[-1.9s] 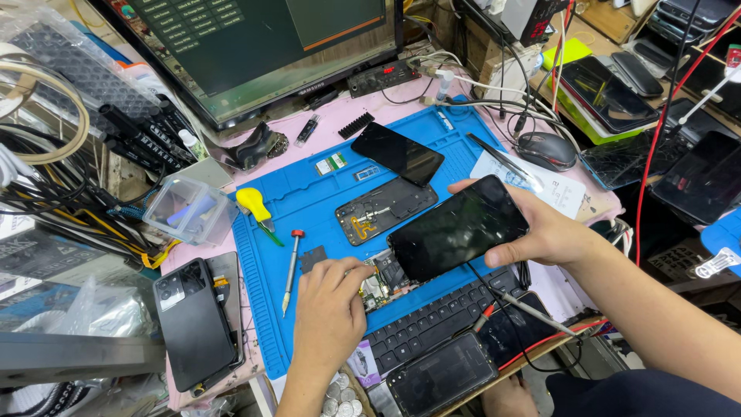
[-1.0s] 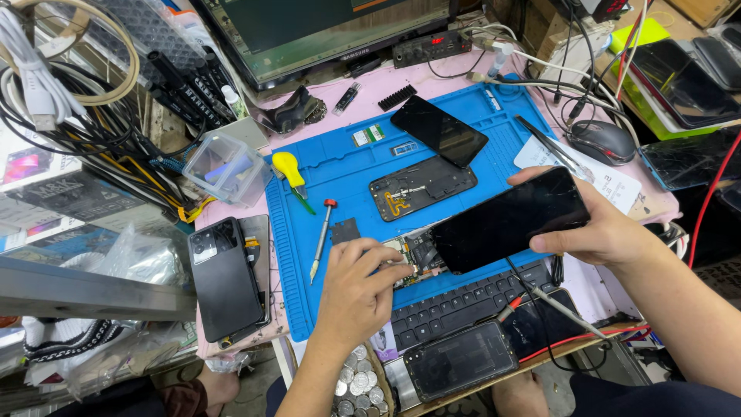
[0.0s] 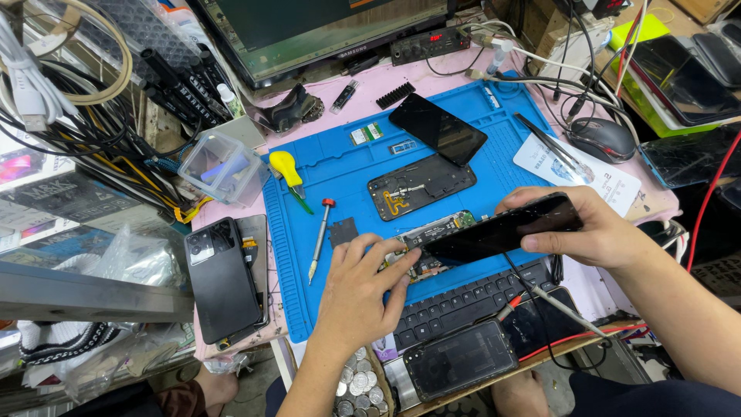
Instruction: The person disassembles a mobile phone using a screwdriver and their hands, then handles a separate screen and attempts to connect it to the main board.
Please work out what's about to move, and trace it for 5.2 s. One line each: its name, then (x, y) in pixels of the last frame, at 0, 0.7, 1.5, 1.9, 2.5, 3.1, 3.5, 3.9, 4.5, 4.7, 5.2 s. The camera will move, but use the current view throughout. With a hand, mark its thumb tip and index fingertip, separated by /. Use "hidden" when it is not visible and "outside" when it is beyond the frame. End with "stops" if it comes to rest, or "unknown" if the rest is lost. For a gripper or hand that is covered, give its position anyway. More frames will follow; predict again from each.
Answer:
backless phone with cracked black screen: (501, 229) (507, 211) (505, 219) (505, 225) (499, 206) (492, 211) (506, 215) (500, 233) (498, 236) (504, 222) (495, 216)
left hand: (401, 277)/(415, 251) (381, 287)/(384, 263) (386, 289)/(397, 270) (386, 288)/(395, 269) (401, 294)/(411, 272) (409, 295)/(414, 273) (408, 294)/(417, 272) (408, 294)/(416, 271) (416, 292)/(423, 270) (416, 282)/(424, 239) (417, 229)/(465, 190)
right hand: (530, 247)/(512, 209) (533, 229)/(516, 174) (527, 238)/(510, 185) (527, 243)/(513, 198) (526, 210)/(510, 167) (543, 164)/(506, 162) (615, 175)/(521, 169) (617, 230)/(509, 198) (573, 232)/(486, 206) (574, 188)/(491, 186) (535, 190)/(489, 174)

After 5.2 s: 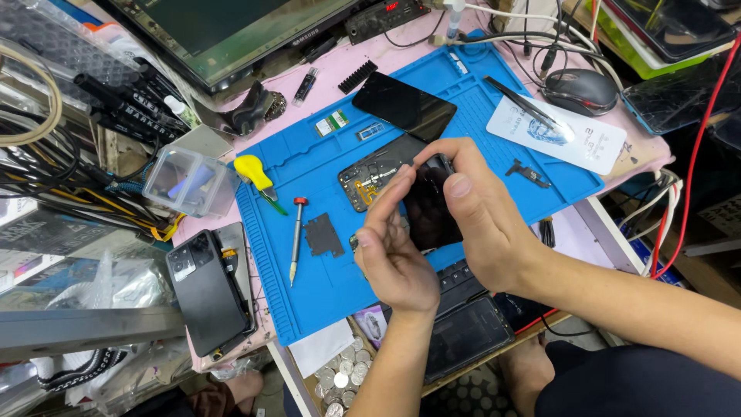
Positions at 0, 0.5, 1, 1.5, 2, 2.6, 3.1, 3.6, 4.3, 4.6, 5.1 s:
backless phone with cracked black screen: (431, 206) (458, 186) (459, 198) (461, 194) (463, 183) (464, 184) (462, 188) (463, 192) (472, 184) (475, 185) (470, 196)
left hand: (356, 229)/(407, 180) (377, 280)/(381, 266) (382, 287)/(383, 270) (382, 287)/(387, 263) (389, 276)/(380, 262) (391, 267)/(382, 254) (389, 265)/(381, 252) (385, 261)/(381, 251) (385, 255)/(383, 248) stops
right hand: (461, 177)/(426, 161) (529, 119)/(473, 137) (535, 132)/(475, 145) (538, 120)/(479, 137) (539, 115)/(481, 129) (535, 122)/(485, 129) (526, 131)/(481, 135) (527, 135)/(484, 135) (539, 134)/(498, 132) (544, 130)/(502, 128) (537, 142)/(496, 136)

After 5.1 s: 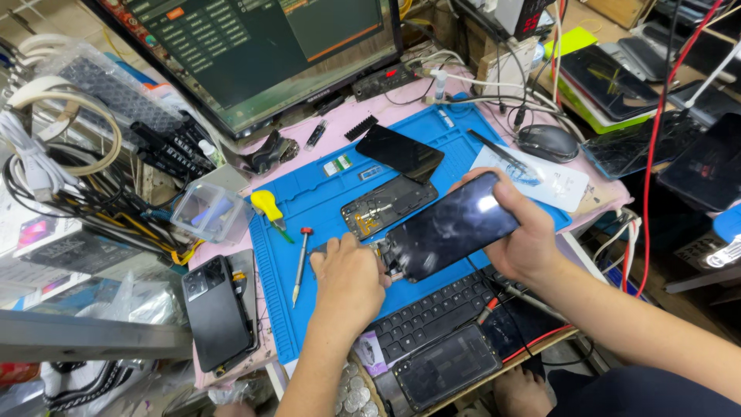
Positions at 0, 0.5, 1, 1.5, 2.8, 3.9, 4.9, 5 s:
backless phone with cracked black screen: (452, 227) (458, 216) (453, 221) (455, 226) (472, 209) (367, 308) (331, 300) (340, 299)
left hand: (382, 281)/(379, 275) (378, 284)/(376, 275) (384, 288)/(382, 275) (380, 282)/(379, 275) (394, 286)/(357, 212) (308, 292)/(331, 273) (325, 301)/(324, 268) (334, 300)/(327, 270)
right hand: (503, 181)/(471, 178) (508, 175)/(475, 171) (505, 186)/(477, 174) (503, 189)/(476, 178) (545, 144)/(486, 156) (404, 292)/(385, 289) (417, 260)/(406, 245) (415, 257)/(411, 247)

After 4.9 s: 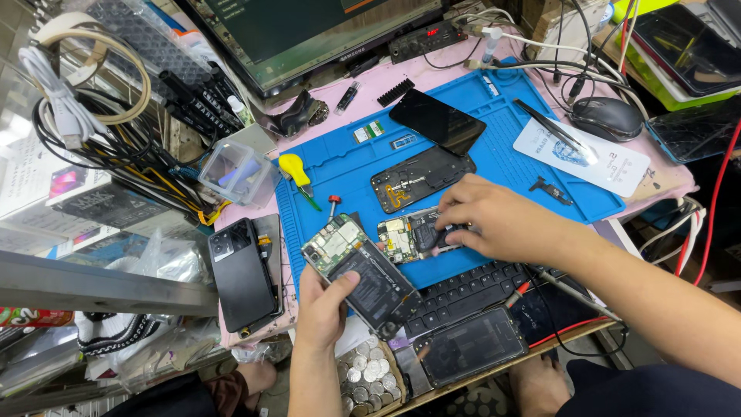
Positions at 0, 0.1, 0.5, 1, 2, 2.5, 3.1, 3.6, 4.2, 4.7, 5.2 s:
backless phone with cracked black screen: (360, 276) (369, 275) (401, 256) (356, 220) (407, 204) (380, 222) (424, 212) (421, 233) (438, 234) (431, 246) (387, 264)
black charging cable: (549, 313) (549, 313) (549, 313) (549, 313) (549, 313) (549, 313) (549, 313) (549, 313) (549, 313) (542, 303) (542, 298)
left hand: (354, 276)/(354, 243) (363, 276)/(356, 244) (400, 272)/(371, 212) (365, 246)/(302, 196) (400, 236)/(359, 186) (365, 239)/(335, 179) (434, 237)/(380, 147) (464, 228)/(431, 155) (414, 221)/(408, 172) (402, 206)/(401, 189) (380, 196)/(396, 187)
right hand: (453, 242)/(443, 225) (452, 239)/(448, 227) (450, 229)/(451, 217) (462, 220)/(451, 206) (464, 219)/(451, 204) (469, 215)/(458, 203) (469, 218)/(456, 197) (469, 217)/(463, 196) (454, 221)/(446, 206) (448, 219)/(441, 202) (463, 197)/(457, 184)

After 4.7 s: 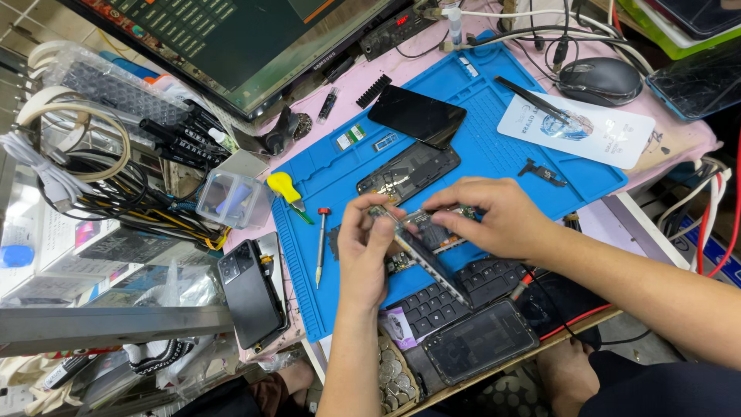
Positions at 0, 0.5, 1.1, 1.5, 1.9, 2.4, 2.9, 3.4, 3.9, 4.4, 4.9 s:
backless phone with cracked black screen: (420, 255) (370, 282) (330, 254) (399, 180) (422, 166) stops
left hand: (382, 219)/(387, 198) (354, 215)/(377, 198) (245, 267)/(273, 199) (346, 217)/(323, 151) (407, 218)/(371, 163) (398, 212)/(363, 167) (400, 245)/(394, 244) (408, 237)/(400, 234) (398, 239)/(396, 239) stops
right hand: (438, 223)/(428, 206) (452, 198)/(445, 184) (475, 213)/(465, 185) (474, 180)/(445, 150) (475, 144)/(469, 120) (486, 190)/(482, 171) (492, 226)/(478, 206) (494, 219)/(491, 207) (478, 236)/(464, 197) (464, 260)/(434, 204) (465, 261)/(436, 207)

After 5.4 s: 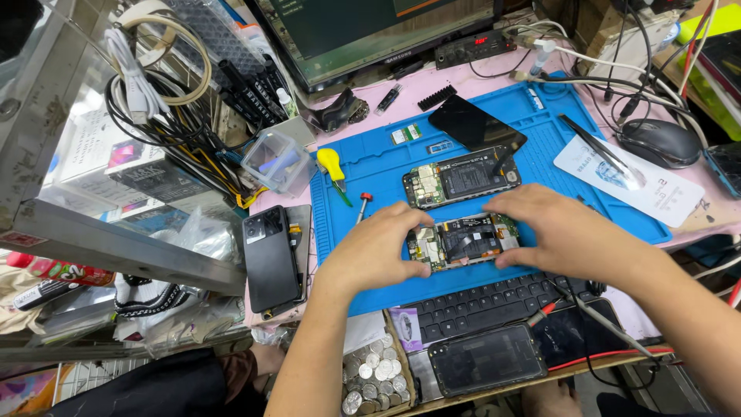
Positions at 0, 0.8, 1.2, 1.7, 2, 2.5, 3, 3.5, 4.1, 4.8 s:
left hand: (426, 276)/(426, 227) (432, 283)/(439, 245) (428, 284)/(442, 256) (424, 288)/(452, 256) (427, 289)/(448, 255) (409, 248)/(412, 240) (419, 270)/(423, 258) (420, 276)/(429, 255) (428, 279)/(437, 263) (423, 276)/(431, 256)
right hand: (504, 264)/(489, 207) (500, 271)/(477, 208) (499, 269)/(478, 207) (501, 273)/(474, 194) (501, 272)/(474, 194) (500, 272)/(479, 202) (499, 270)/(480, 210) stops

